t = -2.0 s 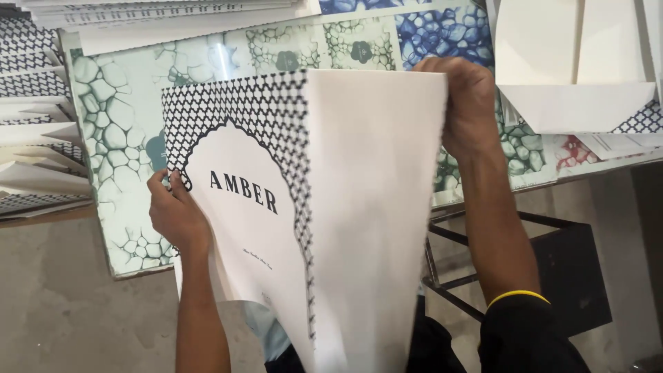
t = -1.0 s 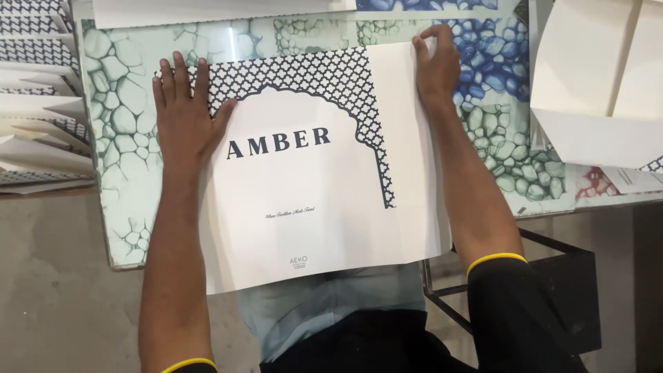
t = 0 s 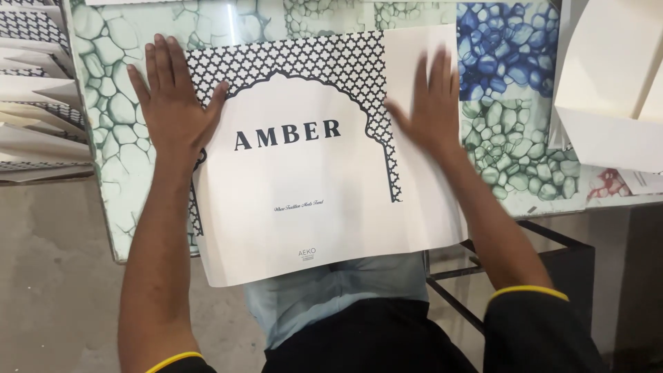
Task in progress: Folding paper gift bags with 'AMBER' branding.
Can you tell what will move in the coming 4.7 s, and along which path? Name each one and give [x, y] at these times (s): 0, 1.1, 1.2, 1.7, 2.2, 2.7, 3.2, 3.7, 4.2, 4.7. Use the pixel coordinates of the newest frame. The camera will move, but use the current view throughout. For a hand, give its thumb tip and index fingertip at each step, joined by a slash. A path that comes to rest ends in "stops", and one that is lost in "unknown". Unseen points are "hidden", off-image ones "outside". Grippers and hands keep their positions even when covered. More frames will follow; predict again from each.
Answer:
white AMBER paper bag with black lattice pattern: [321, 153] [323, 150] [324, 151] [343, 144] [298, 145] [304, 140] [300, 137] [313, 152] [311, 148] [317, 143]
left hand: [229, 86]/[173, 40] [200, 194]/[179, 179] [208, 185]/[201, 174] [224, 168]/[221, 164] [200, 162]/[159, 128] [217, 145]/[192, 124] [203, 109]/[180, 114] [222, 119]/[202, 92] [249, 100]/[222, 51] [247, 88]/[225, 32]
right hand: [382, 109]/[423, 58] [396, 167]/[451, 127] [392, 171]/[450, 126] [441, 167]/[437, 163] [386, 162]/[422, 126] [386, 128]/[415, 79] [341, 107]/[386, 64] [343, 124]/[369, 82] [320, 113]/[341, 62] [336, 76]/[359, 22]

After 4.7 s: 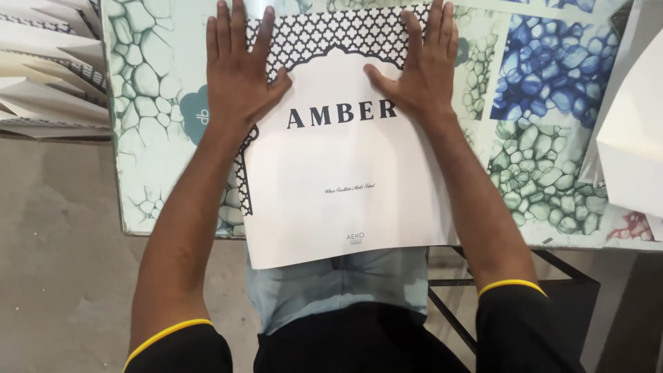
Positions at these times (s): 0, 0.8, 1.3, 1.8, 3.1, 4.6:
white AMBER paper bag with black lattice pattern: [342, 137] [343, 134] [343, 147] [402, 233] [347, 137] [345, 152]
left hand: [279, 70]/[266, 9] [304, 209]/[294, 166] [271, 259]/[307, 246] [229, 299]/[223, 261] [344, 204]/[326, 169] [258, 95]/[298, 89]
right hand: [371, 70]/[405, 17] [400, 153]/[426, 117] [502, 160]/[503, 127] [459, 266]/[550, 224] [342, 177]/[342, 83] [330, 158]/[334, 64]

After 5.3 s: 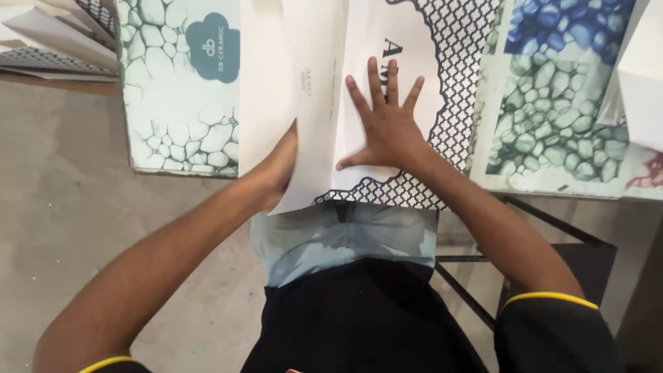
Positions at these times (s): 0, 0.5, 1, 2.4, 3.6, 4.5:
white AMBER paper bag with black lattice pattern: [357, 98] [362, 95] [374, 117] [378, 174] [385, 174] [386, 169]
left hand: [308, 99]/[335, 114] [391, 115]/[342, 113] [318, 125]/[291, 65] [327, 99]/[368, 41] [357, 96]/[375, 85] [371, 82]/[380, 40]
right hand: [340, 172]/[351, 78] [410, 9]/outside outside [379, 67]/[368, 62] [400, 75]/[375, 76] [400, 70]/[380, 60]

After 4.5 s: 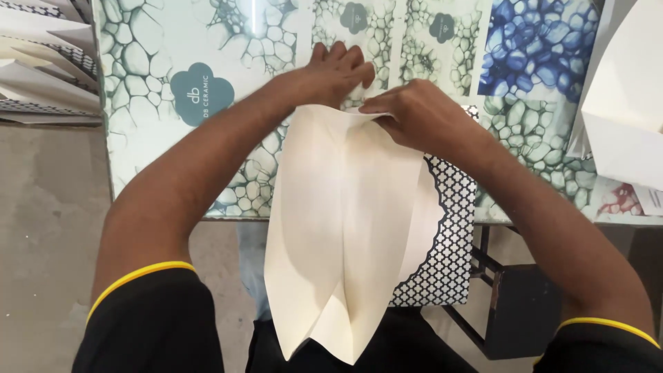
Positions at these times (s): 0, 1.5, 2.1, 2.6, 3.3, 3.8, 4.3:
white AMBER paper bag with black lattice pattern: [370, 212] [371, 199] [371, 199] [357, 185] [355, 176] [362, 165] [370, 151]
left hand: [354, 124]/[363, 83] [324, 91]/[315, 79] [340, 158]/[348, 111] [335, 129]/[349, 84] [348, 141]/[329, 89] [312, 291]/[310, 222] [306, 224]/[292, 206]
right hand: [381, 122]/[362, 112] [366, 95]/[374, 88] [363, 91]/[372, 78] [356, 83]/[366, 72] [356, 75]/[360, 70] unknown

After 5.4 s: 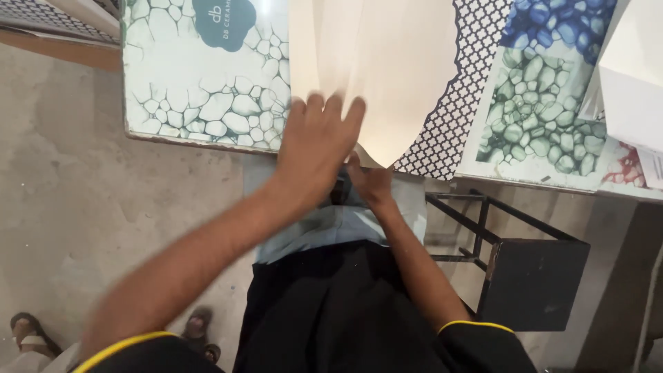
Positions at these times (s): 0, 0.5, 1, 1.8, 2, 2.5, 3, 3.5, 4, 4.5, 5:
white AMBER paper bag with black lattice pattern: [385, 70] [403, 71] [397, 69] [387, 71] [387, 73] [388, 72] [384, 80] [385, 78] [384, 78] [399, 85] [396, 81]
left hand: [339, 146]/[342, 113] [335, 138]/[317, 102] [344, 143]/[353, 117] [341, 170]/[359, 138] [338, 174]/[357, 142] [331, 182]/[348, 143] [330, 181]/[347, 148] [333, 185]/[343, 153] [327, 182]/[335, 144] [336, 175]/[345, 137] [327, 168]/[336, 146]
right hand: [351, 156]/[357, 141] [357, 151]/[360, 139] [364, 147]/[365, 133] [366, 151]/[373, 136] [364, 156]/[374, 138] [361, 154]/[378, 132] [380, 171]/[379, 171] [368, 183]/[369, 176] [367, 178]/[366, 168] [369, 177]/[365, 171] [368, 169]/[369, 174]

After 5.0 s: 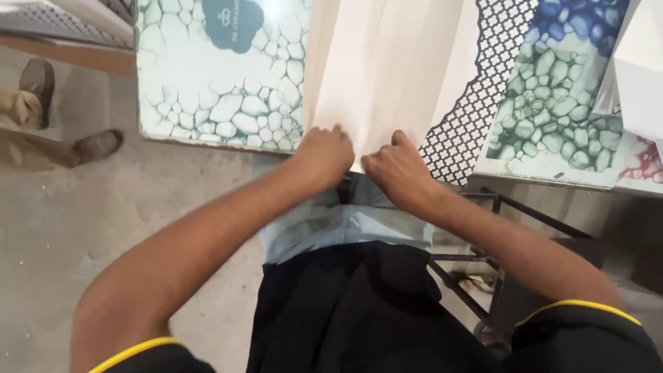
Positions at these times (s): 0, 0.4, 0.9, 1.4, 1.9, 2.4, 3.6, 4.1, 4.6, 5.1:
white AMBER paper bag with black lattice pattern: [406, 75] [404, 78] [403, 76] [389, 64] [385, 61] [388, 64] [387, 63] [387, 66] stops
left hand: [336, 167]/[345, 143] [324, 175]/[321, 175] [326, 169]/[323, 174] [319, 138]/[320, 121] [329, 136]/[316, 103] [360, 126]/[369, 90] [363, 88]/[365, 56] stops
right hand: [378, 167]/[379, 172] [383, 172]/[386, 173] [384, 175]/[383, 177] [380, 155]/[382, 136] [371, 128]/[395, 109] [377, 112]/[390, 90] [371, 122]/[384, 76] [381, 147]/[381, 86] stops

